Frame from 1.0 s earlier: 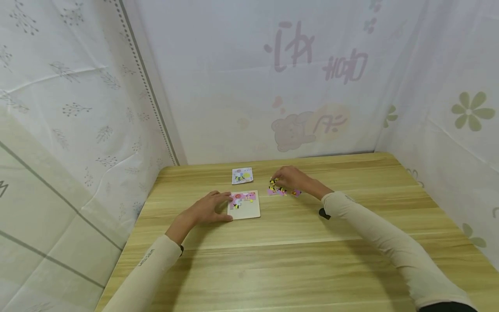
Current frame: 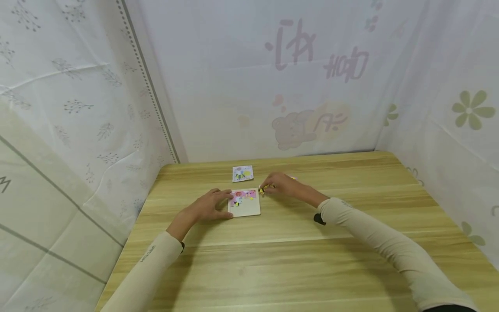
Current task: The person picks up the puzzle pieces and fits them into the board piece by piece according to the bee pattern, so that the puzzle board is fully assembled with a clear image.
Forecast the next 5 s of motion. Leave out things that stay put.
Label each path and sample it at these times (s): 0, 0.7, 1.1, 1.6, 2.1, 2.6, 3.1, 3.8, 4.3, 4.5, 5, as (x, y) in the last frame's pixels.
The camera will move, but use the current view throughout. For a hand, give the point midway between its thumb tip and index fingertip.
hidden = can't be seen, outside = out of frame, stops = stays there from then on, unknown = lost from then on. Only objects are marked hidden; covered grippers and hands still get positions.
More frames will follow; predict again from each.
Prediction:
blue, yellow and black striped puzzle piece: (261, 191) (251, 198) (245, 201) stops
right hand: (258, 192) (247, 198) (242, 201) (238, 202) (238, 202) (238, 203) (246, 196) (280, 179) (288, 179) stops

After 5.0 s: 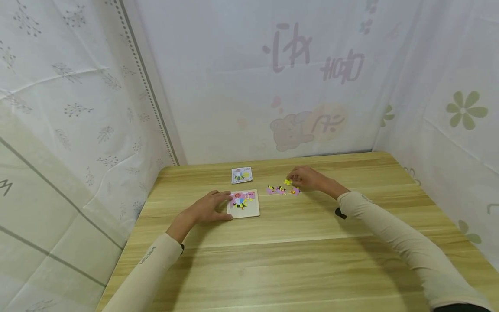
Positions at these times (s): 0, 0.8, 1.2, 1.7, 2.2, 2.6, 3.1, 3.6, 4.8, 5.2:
yellow bee-face puzzle piece: (288, 182) (275, 185) (270, 188) (263, 191) (253, 196) (248, 202) stops
right hand: (285, 183) (274, 187) (267, 191) (260, 193) (252, 198) (247, 203) (245, 204) (245, 205) (266, 192) (264, 192)

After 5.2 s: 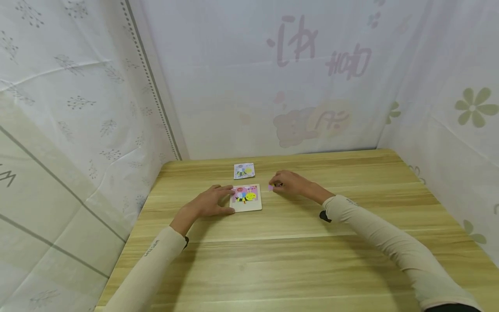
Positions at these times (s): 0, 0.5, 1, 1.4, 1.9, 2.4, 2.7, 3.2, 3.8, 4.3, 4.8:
pink corner puzzle piece with bee tail: (271, 187) (268, 188) (259, 190) (251, 196) (243, 201) (236, 204) stops
right hand: (267, 189) (263, 189) (253, 194) (247, 199) (238, 204) (232, 207) (229, 208) (232, 206) (249, 198) (265, 191) (275, 188)

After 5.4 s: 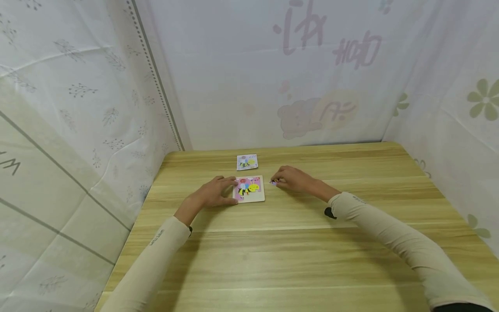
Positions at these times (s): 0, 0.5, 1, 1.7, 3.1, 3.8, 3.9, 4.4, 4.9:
pink puzzle piece with black stripes: (274, 183) (269, 185) (262, 187) (250, 193) (247, 195) stops
right hand: (269, 184) (264, 185) (256, 189) (245, 195) (243, 198) (262, 191) (265, 190) (278, 185) (289, 181)

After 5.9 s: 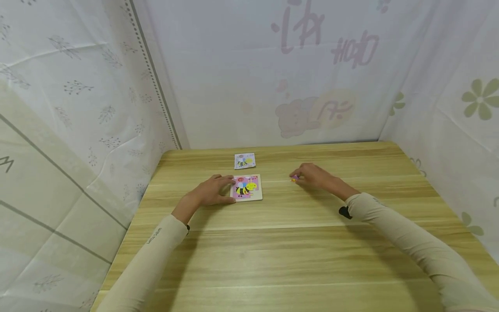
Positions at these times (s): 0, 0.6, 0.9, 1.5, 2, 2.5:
pink puzzle piece with orange spot: (296, 178) (280, 182) (272, 184) (260, 190) (254, 193) hidden
right hand: (288, 180) (273, 184) (266, 186) (255, 192) (249, 196) unknown

